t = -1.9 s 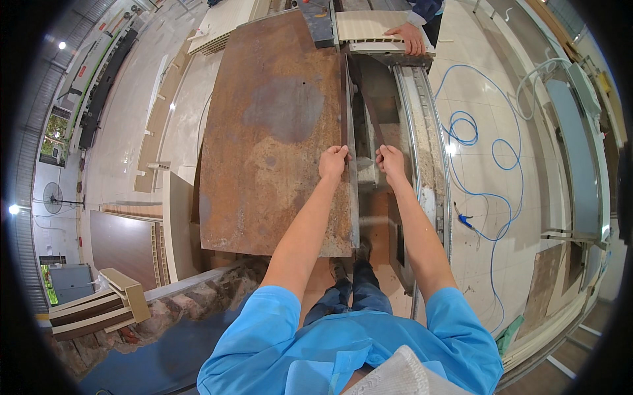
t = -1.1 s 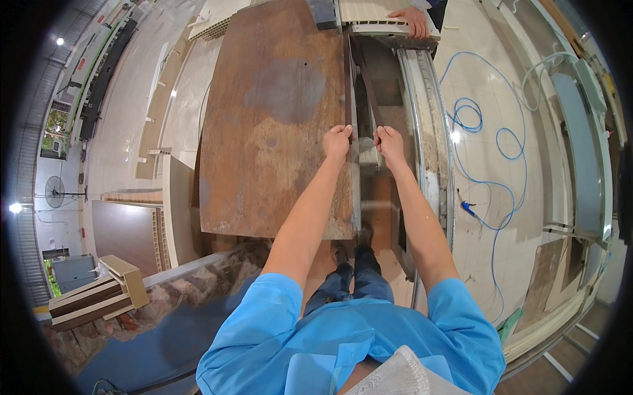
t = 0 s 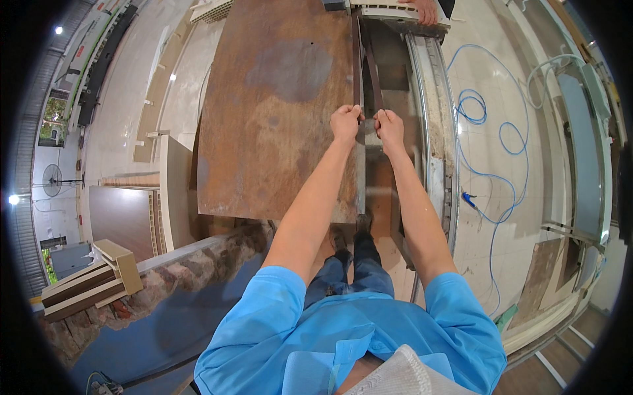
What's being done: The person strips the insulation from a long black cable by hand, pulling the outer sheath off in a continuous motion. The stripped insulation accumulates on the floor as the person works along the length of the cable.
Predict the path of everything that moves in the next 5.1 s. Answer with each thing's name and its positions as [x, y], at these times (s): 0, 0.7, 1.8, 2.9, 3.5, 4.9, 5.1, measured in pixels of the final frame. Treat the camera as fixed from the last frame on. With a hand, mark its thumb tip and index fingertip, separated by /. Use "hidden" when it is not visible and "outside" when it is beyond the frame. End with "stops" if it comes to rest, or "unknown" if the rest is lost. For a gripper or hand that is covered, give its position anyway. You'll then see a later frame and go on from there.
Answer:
long dark brown flat cable strips: [357, 79] [357, 81] [360, 121] [359, 237] [357, 293] [360, 178] [364, 179]
left hand: [357, 107]/[360, 114] [358, 108]/[361, 116] [360, 162]/[364, 168] [357, 267]/[359, 270] [355, 321]/[356, 322] [364, 223]/[366, 215] [363, 222]/[366, 226]
right hand: [380, 109]/[375, 117] [379, 112]/[374, 121] [384, 168]/[378, 175] [382, 272]/[375, 277] [373, 322]/[368, 324] [370, 172]/[379, 161] [365, 156]/[376, 147]

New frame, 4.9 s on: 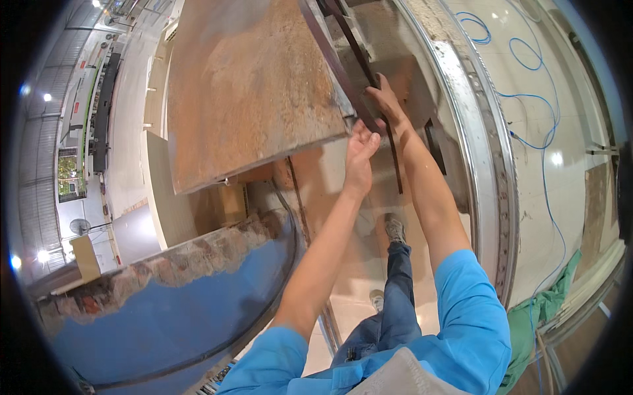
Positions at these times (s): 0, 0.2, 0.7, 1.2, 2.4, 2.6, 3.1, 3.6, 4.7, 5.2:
long dark brown flat cable strips: [354, 94] [361, 96] [359, 107] [357, 120] [402, 310] [399, 291] [391, 270] [396, 264] [394, 246] [401, 267]
left hand: [371, 141]/[373, 134] [370, 143]/[378, 149] [372, 148]/[381, 152] [370, 177]/[379, 185] [392, 351]/[398, 344] [385, 205]/[402, 210] [389, 238]/[394, 241] [403, 311]/[407, 312] [399, 251]/[406, 254] [393, 310]/[400, 308]
right hand: [369, 91]/[379, 80] [357, 75]/[370, 66] [362, 73]/[371, 70] [381, 102]/[377, 117] [402, 346]/[402, 344] [402, 350]/[400, 347] [407, 334]/[407, 326] [378, 181]/[370, 194] [423, 228]/[409, 223] [395, 227]/[389, 237]

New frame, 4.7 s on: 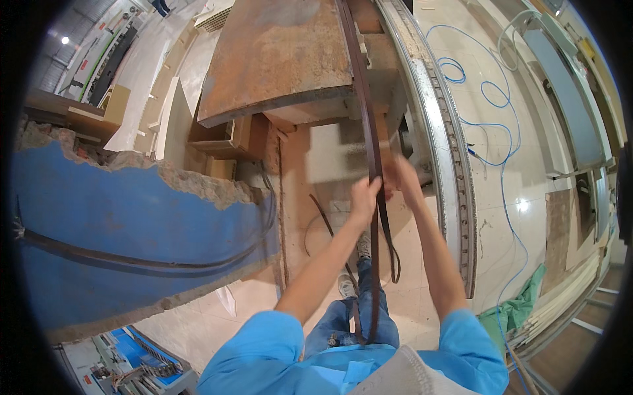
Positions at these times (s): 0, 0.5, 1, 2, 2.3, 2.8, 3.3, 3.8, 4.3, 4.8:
long dark brown flat cable strips: [375, 173] [380, 197] [377, 194] [377, 199] [378, 191] [368, 185] [375, 177] [379, 190] [373, 192] [373, 190]
left hand: [379, 177]/[384, 182] [370, 254]/[376, 255] [363, 95]/[373, 103] [386, 264]/[391, 270] [364, 144]/[374, 153] [365, 119]/[369, 124] [384, 219]/[389, 225] [364, 147]/[375, 157] [372, 134]/[376, 139] [379, 253]/[386, 258]
right hand: [397, 162]/[385, 165] [376, 159]/[371, 169] [383, 302]/[377, 309] [369, 137]/[364, 146] [380, 237]/[375, 247] [379, 299]/[378, 300] [363, 92]/[357, 103] [382, 233]/[376, 243] [385, 297]/[378, 302] [362, 98]/[356, 110]

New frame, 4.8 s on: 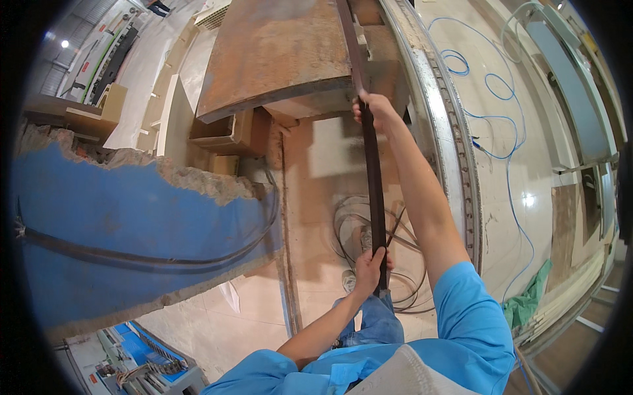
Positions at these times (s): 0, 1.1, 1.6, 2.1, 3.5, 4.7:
left hand: [382, 248]/[388, 253] [370, 108]/[376, 116] [385, 228]/[391, 234] [362, 170]/[373, 172] [381, 247]/[388, 256] [382, 196]/[388, 204]
right hand: [362, 89]/[355, 101] [396, 239]/[393, 231] [364, 92]/[358, 102] [382, 202]/[379, 212] [365, 118]/[361, 128] [386, 131]/[378, 138]

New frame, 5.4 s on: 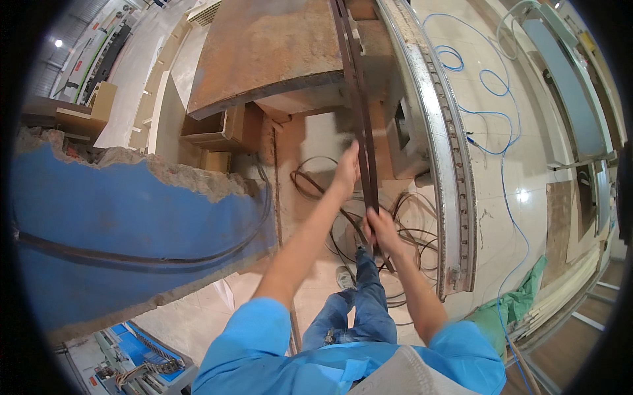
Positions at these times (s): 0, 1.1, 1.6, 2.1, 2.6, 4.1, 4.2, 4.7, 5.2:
long dark brown flat cable strips: [369, 183] [369, 157] [373, 170] [377, 184] [372, 169] [363, 190] [367, 175] [370, 190] [370, 196]
left hand: [354, 144]/[367, 153] [376, 178]/[382, 184] [365, 217]/[377, 219] [363, 85]/[372, 92] [372, 158]/[379, 168] [362, 131]/[368, 141] [368, 154]/[373, 163] [374, 246]/[379, 255] [359, 111]/[373, 121]
right hand: [372, 210]/[368, 224] [362, 77]/[363, 86] [369, 158]/[366, 170] [385, 286]/[381, 295] [393, 198]/[394, 190] [376, 299]/[375, 294] [386, 230]/[384, 223] [357, 108]/[353, 118] [374, 254]/[370, 264]

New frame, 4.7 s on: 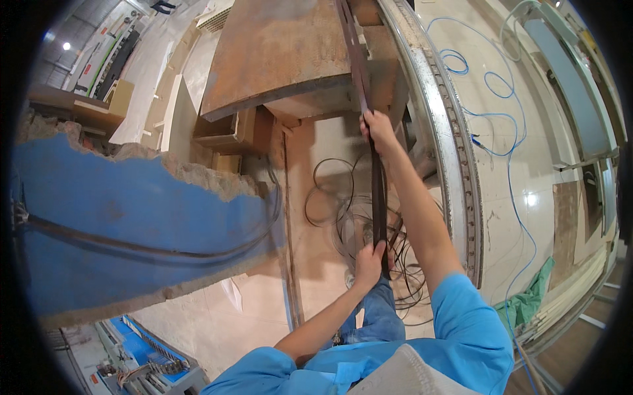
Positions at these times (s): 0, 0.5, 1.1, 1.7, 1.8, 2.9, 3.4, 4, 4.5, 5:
long dark brown flat cable strips: [378, 188] [378, 194] [376, 178] [385, 203] [385, 201] [376, 178] [381, 194] [387, 197] [383, 195] [381, 187]
left hand: [382, 243]/[387, 252] [367, 112]/[380, 122] [378, 170]/[384, 179] [381, 251]/[389, 260] [374, 242]/[383, 251] [378, 182]/[384, 192] [389, 265]/[396, 271] [366, 93]/[379, 101] [374, 127]/[381, 136] [386, 217]/[392, 226]
right hand: [365, 110]/[362, 119] [383, 250]/[379, 260] [397, 203]/[397, 192] [375, 146]/[371, 156] [378, 159]/[374, 170] [391, 143]/[403, 153] [364, 104]/[362, 114] [392, 282]/[385, 293] [398, 269]/[399, 254] [361, 81]/[355, 94]

